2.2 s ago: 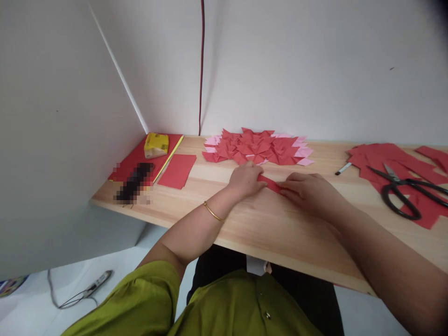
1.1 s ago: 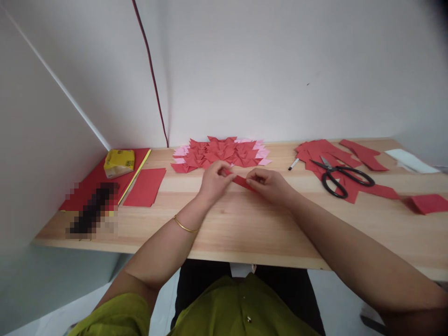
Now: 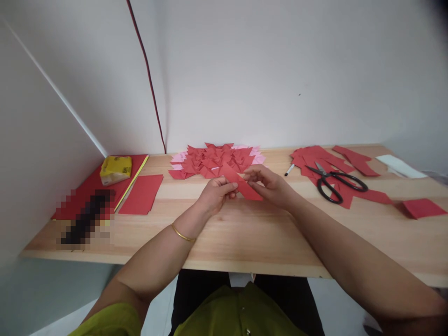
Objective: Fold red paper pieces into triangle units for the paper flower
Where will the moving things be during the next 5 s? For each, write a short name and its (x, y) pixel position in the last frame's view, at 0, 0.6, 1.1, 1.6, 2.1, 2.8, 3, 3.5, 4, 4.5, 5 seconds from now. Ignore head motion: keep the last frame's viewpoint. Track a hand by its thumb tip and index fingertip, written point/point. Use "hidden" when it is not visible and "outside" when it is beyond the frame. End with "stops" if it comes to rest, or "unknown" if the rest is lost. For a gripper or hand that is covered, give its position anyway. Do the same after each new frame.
right hand: (248, 184)/(244, 174) (246, 191)/(243, 189) (251, 181)/(251, 178) (246, 184)/(247, 190) (246, 191)/(244, 193) (244, 191)/(246, 193) (244, 190)/(245, 193) (245, 191)/(247, 193) (245, 186)/(247, 189) stops

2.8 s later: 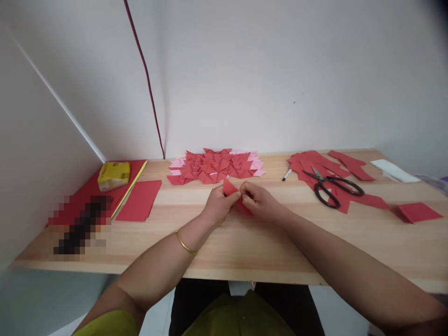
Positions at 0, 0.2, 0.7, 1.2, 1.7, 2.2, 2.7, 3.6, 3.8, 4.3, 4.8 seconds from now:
left hand: (242, 194)/(238, 195) (242, 194)/(238, 195) (239, 195)/(239, 199) (238, 188)/(238, 192) (238, 187)/(238, 192) (236, 184)/(236, 191) (240, 192)/(239, 192) (242, 198)/(242, 194) stops
right hand: (243, 197)/(245, 199) (243, 196)/(244, 199) (244, 197)/(246, 199) (244, 192)/(246, 195) stops

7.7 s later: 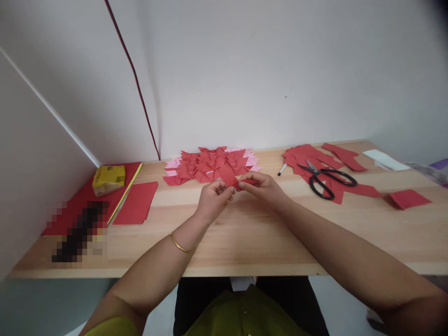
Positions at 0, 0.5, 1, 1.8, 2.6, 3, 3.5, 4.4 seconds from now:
red paper piece with pointed ends: (230, 177) (230, 177) (230, 179) (229, 179) (229, 187) (233, 184) (231, 180) (235, 179)

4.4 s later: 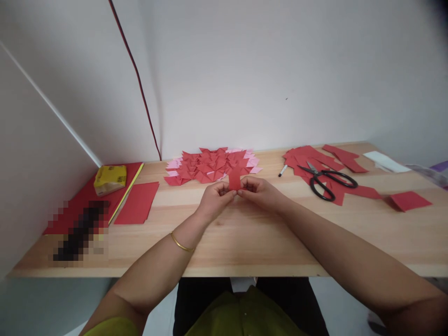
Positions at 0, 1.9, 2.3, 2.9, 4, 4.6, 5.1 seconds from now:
red paper piece with pointed ends: (236, 180) (239, 183) (239, 182) (241, 183) stops

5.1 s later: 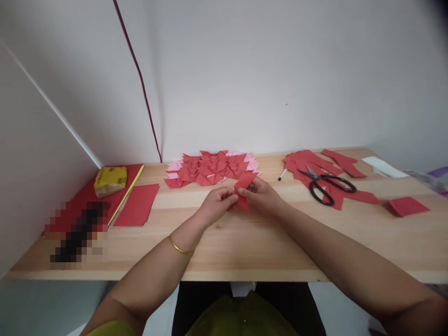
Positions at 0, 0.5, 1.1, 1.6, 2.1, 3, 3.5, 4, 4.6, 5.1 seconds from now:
red paper piece with pointed ends: (242, 189) (241, 193) (240, 201) (241, 201) (239, 194) (247, 192) (237, 184) (236, 183) (236, 187) (236, 189)
left hand: (240, 195)/(238, 198) (238, 194)/(235, 196) (235, 193)/(232, 195) (235, 190)/(233, 195) (230, 185)/(229, 189) (239, 196)/(237, 199) (232, 188)/(231, 192) (236, 192)/(234, 190) (239, 195)/(235, 194) (240, 197)/(232, 201)
right hand: (238, 191)/(239, 188) (237, 195)/(235, 193) (238, 196)/(238, 194) (242, 201)/(241, 198) (240, 194)/(230, 190) (239, 194)/(239, 193) (243, 187)/(239, 187) (238, 190)/(236, 191) (239, 191)/(238, 190) (237, 194)/(235, 195)

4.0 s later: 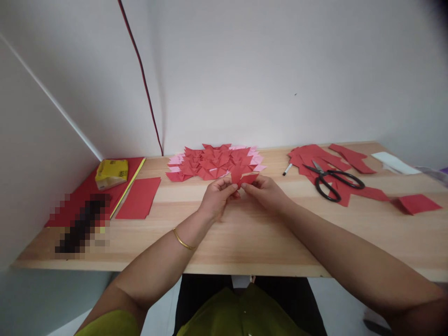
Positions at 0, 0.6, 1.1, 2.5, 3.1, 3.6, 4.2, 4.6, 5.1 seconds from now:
left hand: (239, 186)/(237, 185) (242, 190)/(238, 189) (243, 192)/(234, 195) (245, 190)/(241, 196) (245, 189)/(241, 194) (241, 187)/(238, 191) (242, 188)/(240, 191) (237, 181)/(238, 193) (244, 193)/(238, 198)
right hand: (241, 185)/(239, 186) (243, 186)/(241, 184) (241, 189)/(238, 189) (245, 184)/(246, 191) (247, 179)/(246, 192) (242, 187)/(244, 196) (242, 187)/(244, 191) (242, 186)/(244, 186) (242, 189)/(240, 191)

